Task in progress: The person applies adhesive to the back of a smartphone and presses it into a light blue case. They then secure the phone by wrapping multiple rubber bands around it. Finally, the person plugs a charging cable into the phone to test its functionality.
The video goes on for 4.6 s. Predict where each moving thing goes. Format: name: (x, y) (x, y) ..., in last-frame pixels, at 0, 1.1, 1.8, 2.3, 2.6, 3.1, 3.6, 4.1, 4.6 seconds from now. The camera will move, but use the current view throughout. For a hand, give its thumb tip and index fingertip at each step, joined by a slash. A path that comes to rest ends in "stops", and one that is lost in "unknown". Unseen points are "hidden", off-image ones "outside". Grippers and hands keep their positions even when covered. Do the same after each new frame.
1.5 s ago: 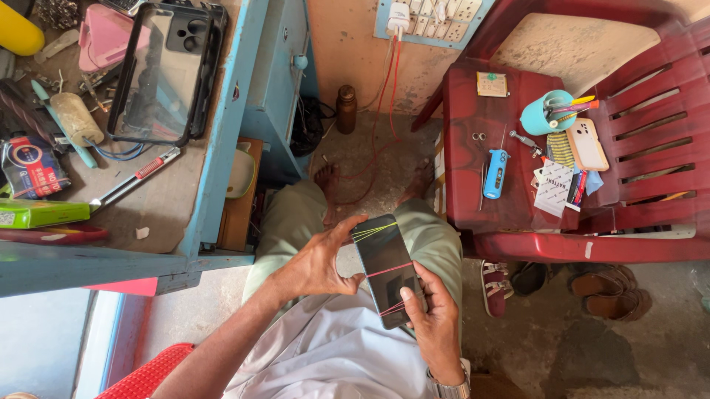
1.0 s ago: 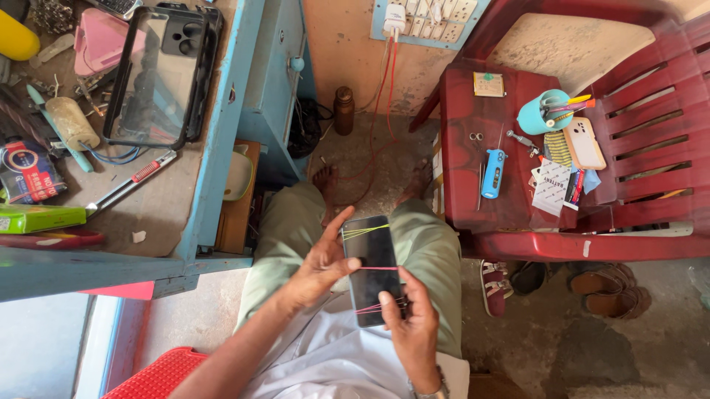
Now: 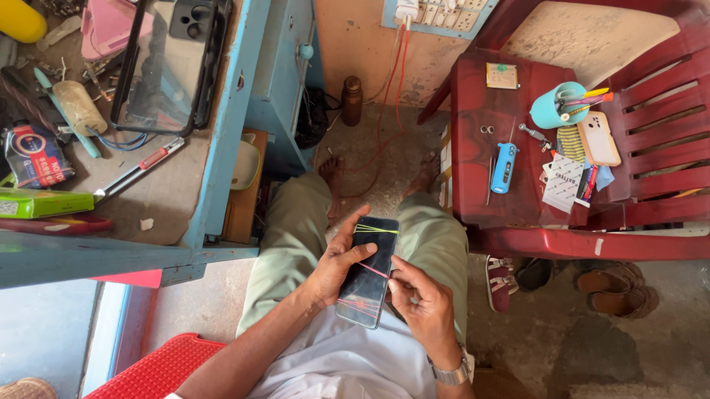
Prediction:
light blue smartphone with rubber bands: (367, 272) (359, 271) (348, 271) (358, 283) (360, 285) (362, 288) (368, 264) (384, 270) (385, 271)
left hand: (374, 249)/(370, 207) (364, 241)/(370, 210) (350, 229)/(383, 222) (368, 242)/(383, 227) (371, 245)/(386, 232) (373, 246)/(386, 234) (368, 234)/(359, 208) (351, 273)/(364, 209) (349, 267)/(361, 216)
right hand: (390, 284)/(396, 256) (383, 290)/(389, 262) (362, 298)/(366, 272) (369, 285)/(384, 233) (373, 280)/(384, 237) (383, 272)/(387, 237) (372, 288)/(379, 261) (406, 276)/(399, 256) (402, 278)/(401, 257)

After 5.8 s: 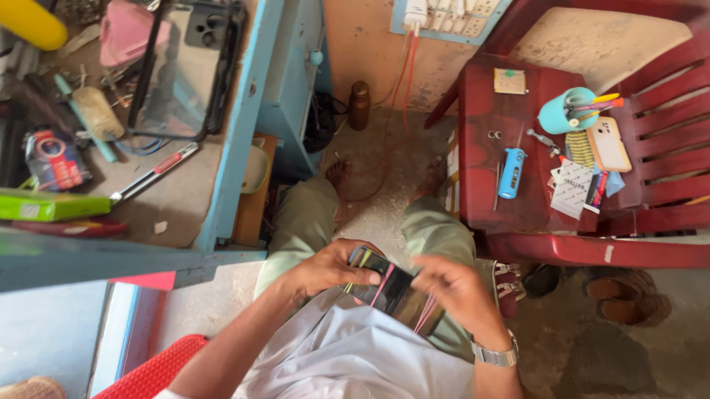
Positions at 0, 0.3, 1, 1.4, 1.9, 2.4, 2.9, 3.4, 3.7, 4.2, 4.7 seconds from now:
light blue smartphone with rubber bands: (390, 290) (403, 260) (403, 275) (406, 276) (408, 275) (396, 272) (377, 231) (390, 218) (384, 206) stops
left hand: (375, 279)/(384, 266) (389, 280)/(378, 267) (401, 262)/(383, 229) (396, 252)/(387, 237) (388, 247)/(386, 253) (390, 242)/(396, 245) (372, 208)/(378, 206) (386, 208)/(393, 198) (380, 196)/(388, 193) stops
right hand: (422, 278)/(417, 259) (440, 267)/(450, 241) (430, 251)/(435, 242) (443, 248)/(439, 248) (448, 251)/(436, 270) (433, 248)/(425, 260) (347, 102)/(349, 98) outside outside outside outside

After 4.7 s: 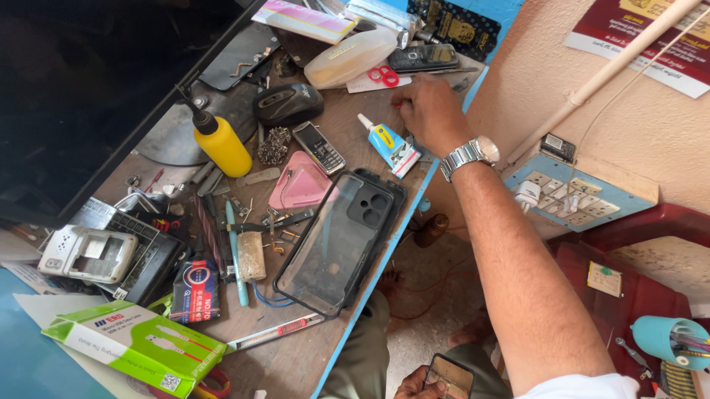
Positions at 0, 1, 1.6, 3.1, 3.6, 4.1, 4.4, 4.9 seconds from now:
light blue smartphone with rubber bands: (447, 380) outside outside outside outside outside outside outside
red rubber band: hidden (467, 176) outside (440, 167) (379, 103) stops
red rubber band: hidden hidden hidden hidden hidden hidden (453, 207) outside
left hand: (448, 374)/(453, 365) (446, 382)/(447, 372) outside outside/(456, 381) unknown
right hand: (405, 104)/(395, 101) (475, 182)/(463, 186) outside (439, 170)/(443, 161) (397, 92)/(391, 88) (396, 87)/(399, 83) (470, 205)/(466, 210) outside

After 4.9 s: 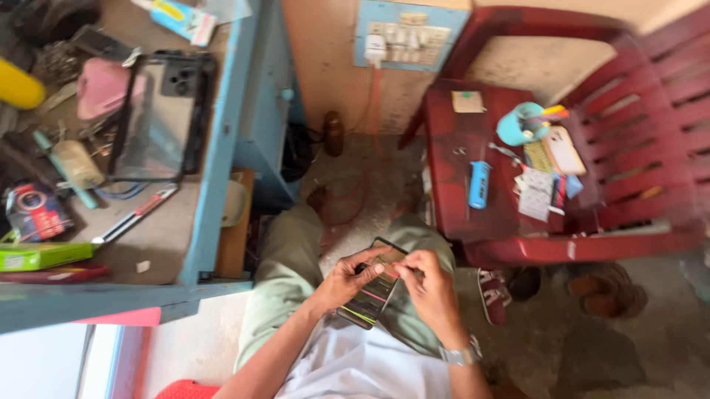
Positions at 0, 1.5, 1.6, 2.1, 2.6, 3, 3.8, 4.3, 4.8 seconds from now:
light blue smartphone with rubber bands: (373, 284) (364, 292) (364, 290) (373, 273) (397, 259) (393, 289) (361, 276) (384, 275) (378, 291)
red rubber band: (394, 264) (385, 281) (387, 281) (423, 271) (393, 266) (411, 275) hidden hidden (398, 294)
left hand: (381, 268)/(390, 253) (383, 278)/(390, 268) (389, 274)/(389, 279) (395, 259)/(401, 260) (398, 268)/(405, 256) (413, 279)/(420, 278) (380, 280)/(388, 267) (389, 287)/(375, 279) (358, 281)/(374, 262)
right hand: (402, 268)/(411, 258) (401, 285)/(398, 297) (402, 283)/(399, 295) (475, 294)/(473, 307) (404, 282)/(401, 282) (467, 288)/(465, 298) (399, 285)/(401, 264) (413, 291)/(422, 264) (426, 288)/(419, 278)

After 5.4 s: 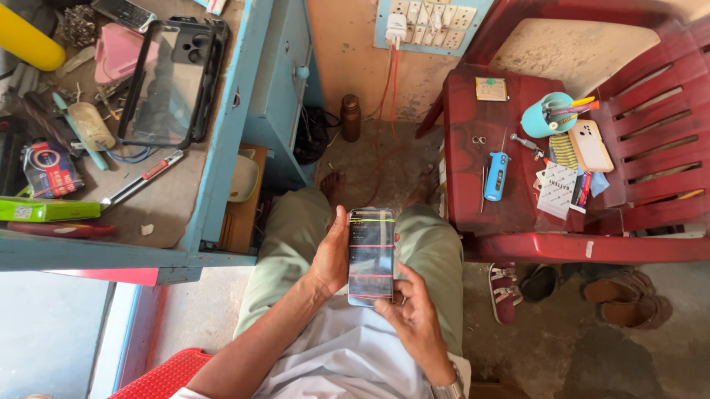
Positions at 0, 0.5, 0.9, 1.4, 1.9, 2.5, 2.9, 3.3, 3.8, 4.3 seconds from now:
light blue smartphone with rubber bands: (371, 257) (380, 246) (377, 238) (377, 237) (375, 236) (353, 207) (344, 188) (346, 182) (359, 209) (343, 165)
red rubber band: (371, 276) (377, 262) (375, 254) (375, 253) (373, 253) (356, 222) (348, 201) (350, 195) (357, 224) (346, 182)
red charging cable: (382, 113) (382, 113) (382, 113) (382, 113) (382, 113) (382, 113) (382, 113) (385, 136) (440, 124) (400, 212)
left hand: (337, 205)/(385, 217) (351, 212)/(401, 219) (349, 207)/(393, 213) (351, 207)/(394, 215) (346, 204)/(393, 213) (318, 177)/(373, 191) (311, 164)/(356, 169) (319, 160)/(361, 162) (350, 181)/(382, 198) (315, 133)/(364, 138)
right hand: (380, 304)/(396, 267) (394, 280)/(405, 249) (401, 265)/(407, 238) (401, 242)/(414, 219) (404, 254)/(411, 240) (413, 205)/(415, 197) (374, 104)/(386, 97) (353, 180)/(356, 172) (400, 182)/(394, 180) (426, 286)/(410, 273)

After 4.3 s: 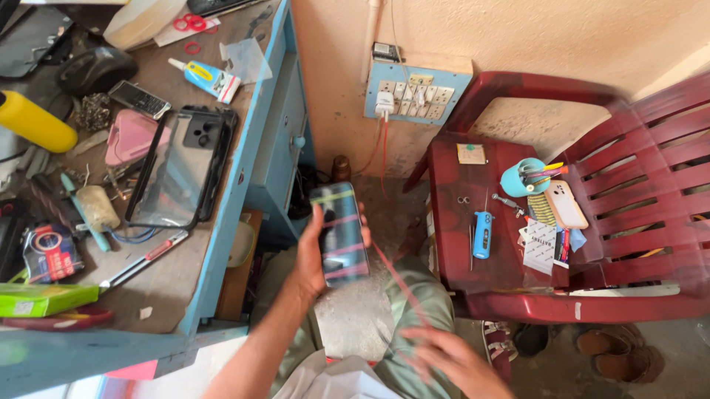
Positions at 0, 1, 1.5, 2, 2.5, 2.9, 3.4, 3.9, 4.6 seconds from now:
light blue smartphone with rubber bands: (339, 234) (358, 254) (357, 251) (356, 251) (355, 245) (369, 259) (375, 258) stops
red rubber band: (343, 250) (361, 264) (360, 259) (363, 263) (358, 263) (368, 279) (374, 275) stops
red charging cable: (394, 274) (378, 200) (372, 196) (371, 193) (372, 177) stops
left hand: (313, 204)/(359, 208) (327, 221)/(367, 226) (323, 218)/(369, 221) (330, 220)/(377, 231) (319, 213)/(378, 219) (338, 232)/(382, 237) (349, 259)/(369, 259) stops
right hand: (423, 352)/(406, 339) (435, 304)/(420, 281) (377, 308)/(381, 301) (372, 306)/(377, 302) (381, 301)/(379, 287) (393, 296)/(378, 284) stops

